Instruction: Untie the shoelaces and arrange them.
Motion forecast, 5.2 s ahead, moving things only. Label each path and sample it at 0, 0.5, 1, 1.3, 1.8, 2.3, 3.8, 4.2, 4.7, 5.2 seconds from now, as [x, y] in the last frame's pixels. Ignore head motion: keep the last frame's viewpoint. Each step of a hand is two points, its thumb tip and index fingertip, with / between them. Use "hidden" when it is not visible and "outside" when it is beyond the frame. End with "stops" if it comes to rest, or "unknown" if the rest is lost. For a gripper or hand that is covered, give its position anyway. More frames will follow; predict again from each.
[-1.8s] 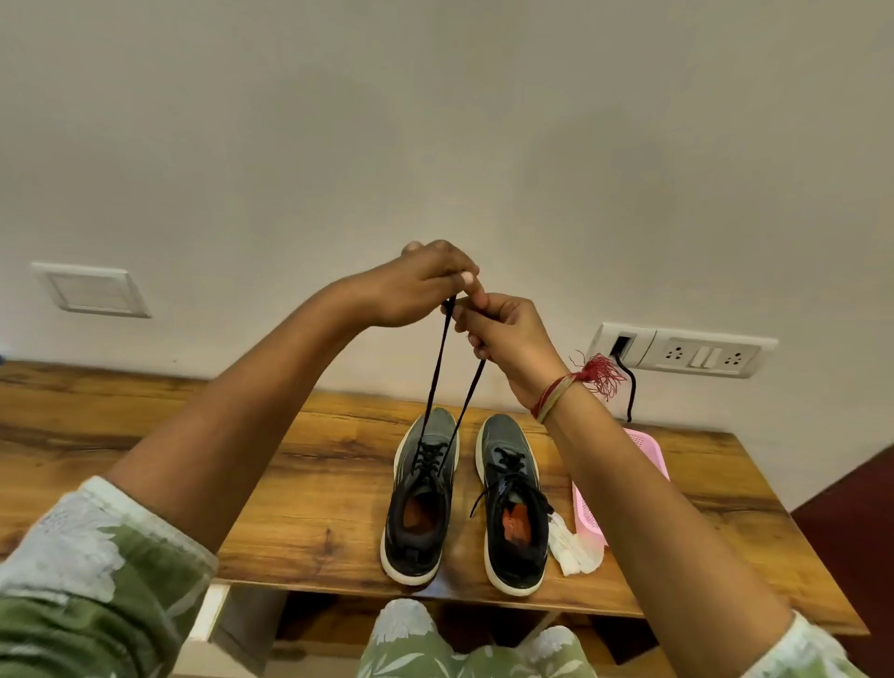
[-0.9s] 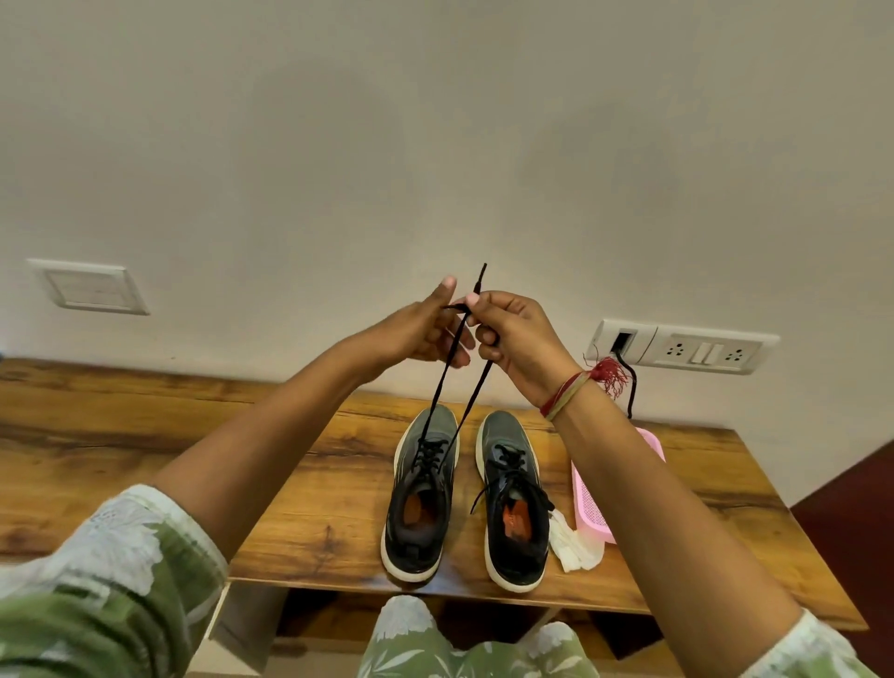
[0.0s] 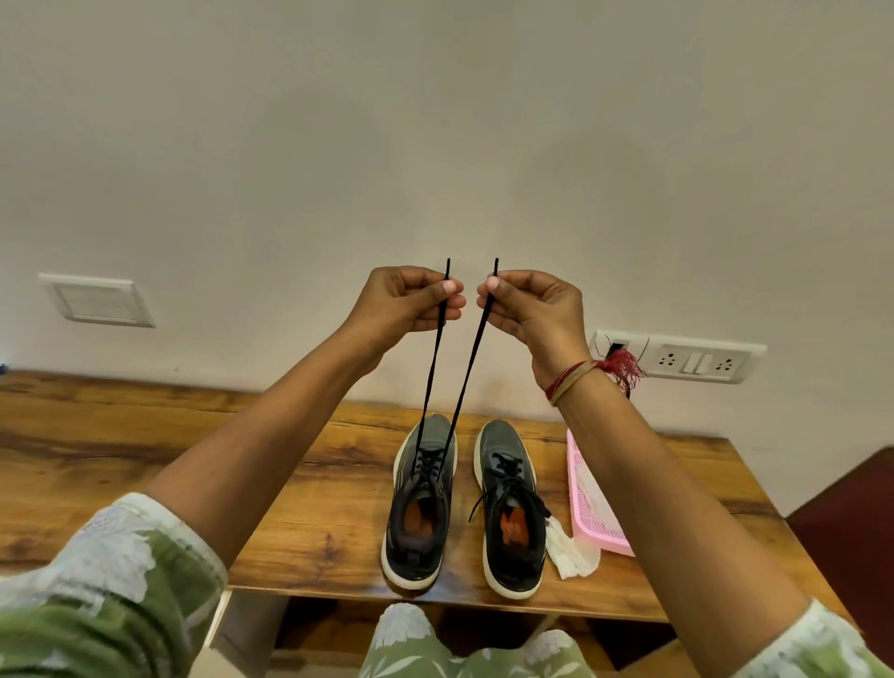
black shoelace: [450, 363] [445, 362] [449, 369] [450, 371] [449, 375] [452, 380] [447, 402] [436, 420] [426, 418] [427, 453]
left hand: [448, 283]/[460, 283] [442, 277]/[454, 280] [468, 311]/[445, 269] [465, 311]/[435, 279] [458, 314]/[454, 336] [446, 321]/[457, 303] [389, 339]/[392, 339] [413, 422]/[411, 411] [401, 403]/[412, 407] [358, 417]/[363, 429]
right hand: [491, 281]/[491, 277] [490, 276]/[493, 275] [468, 306]/[464, 304] [466, 308]/[456, 305] [463, 308]/[459, 312] [470, 321]/[464, 321] [506, 338]/[503, 347] [475, 411]/[475, 408] [462, 399]/[466, 404] [486, 427]/[488, 436]

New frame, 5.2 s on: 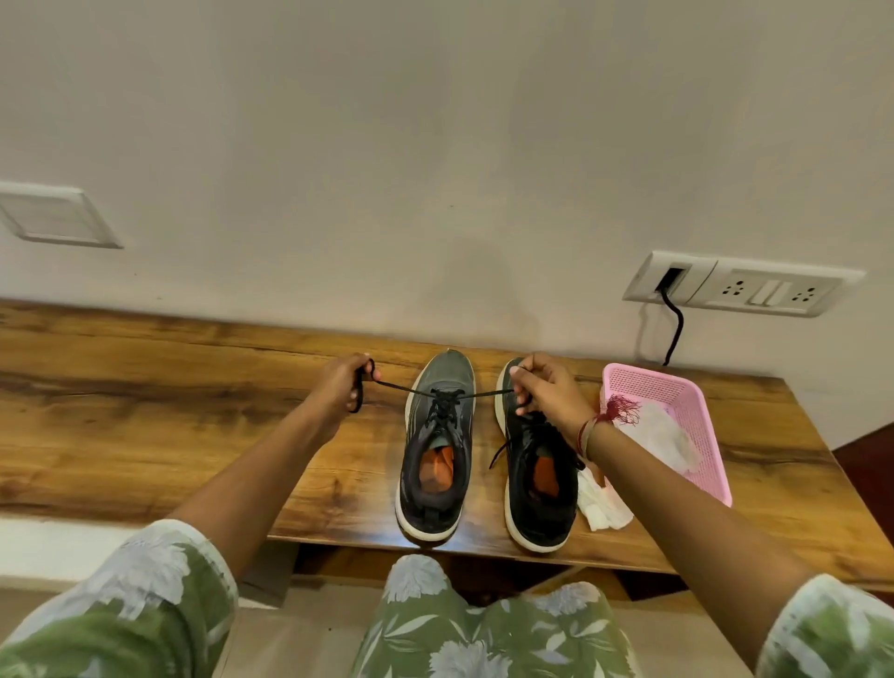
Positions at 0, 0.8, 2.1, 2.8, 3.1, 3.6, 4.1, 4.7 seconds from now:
black shoelace: [444, 397] [438, 421] [442, 423] [441, 420] [441, 410] stops
left hand: [363, 355]/[368, 369] [371, 397]/[363, 388] [421, 425]/[424, 423] [408, 415]/[410, 422] [432, 389]/[435, 409] [430, 403]/[437, 393] [437, 406]/[432, 388] [443, 403]/[434, 400]
right hand: [514, 369]/[517, 379] [506, 371]/[520, 366] [464, 428]/[464, 430] [469, 417]/[478, 430] [454, 390]/[452, 404] [453, 395]/[443, 388] [449, 396]/[459, 389] [448, 406]/[437, 399]

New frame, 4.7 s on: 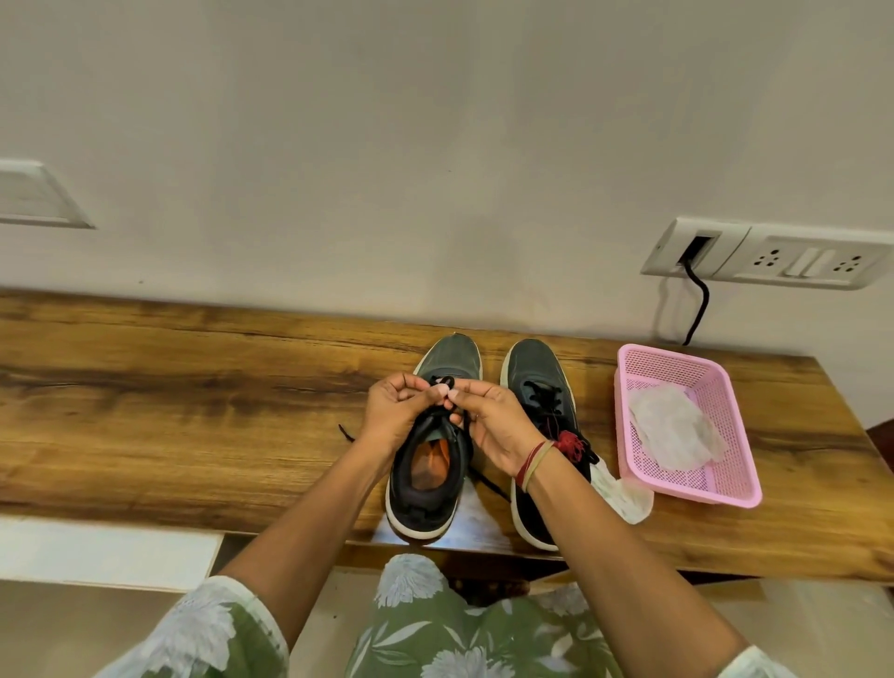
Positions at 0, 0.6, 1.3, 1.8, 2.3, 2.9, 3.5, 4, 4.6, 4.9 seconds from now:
black and grey sneaker: [433, 440] [433, 440] [433, 440] [433, 440] [433, 440] [433, 440] [438, 445] [444, 448] [435, 546] outside
black and grey sneaker: [543, 442] [543, 442] [543, 442] [543, 442] [543, 442] [543, 442] [545, 442] [544, 444] [547, 498] [553, 634]
black shoelace: [444, 396] [445, 404] [436, 402] [441, 406] [439, 410] [440, 413] [440, 413] [445, 416] [429, 464] [405, 599]
left hand: [441, 392]/[431, 388] [442, 417]/[437, 406] [429, 393]/[448, 377] [427, 396]/[429, 388] [403, 404]/[405, 397] [397, 409]/[388, 384] [449, 517]/[444, 463] [452, 506]/[458, 474] [473, 606]/[479, 557] outside
right hand: [447, 395]/[434, 387] [448, 392]/[435, 391] [444, 395]/[443, 392] [451, 395]/[458, 392] [475, 404]/[481, 412] [491, 410]/[509, 388] [530, 540]/[532, 483] [552, 526]/[534, 492] [565, 612]/[527, 567] outside

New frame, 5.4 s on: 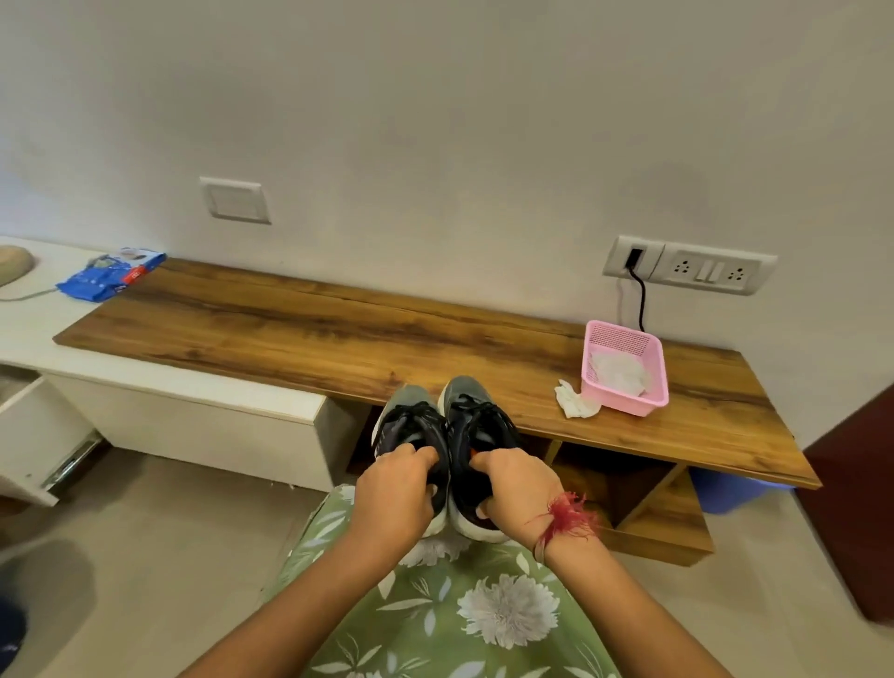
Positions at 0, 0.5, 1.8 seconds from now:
black and grey sneaker: [411, 450] [381, 465] [369, 455]
black and grey sneaker: [479, 450] [434, 466] [413, 459]
black shoelace: [409, 417] [379, 434] hidden
left hand: [436, 473]/[439, 450] [385, 462]/[398, 450] [375, 477]/[376, 452]
right hand: [483, 499]/[462, 472] [435, 483]/[422, 464] [401, 511]/[403, 474]

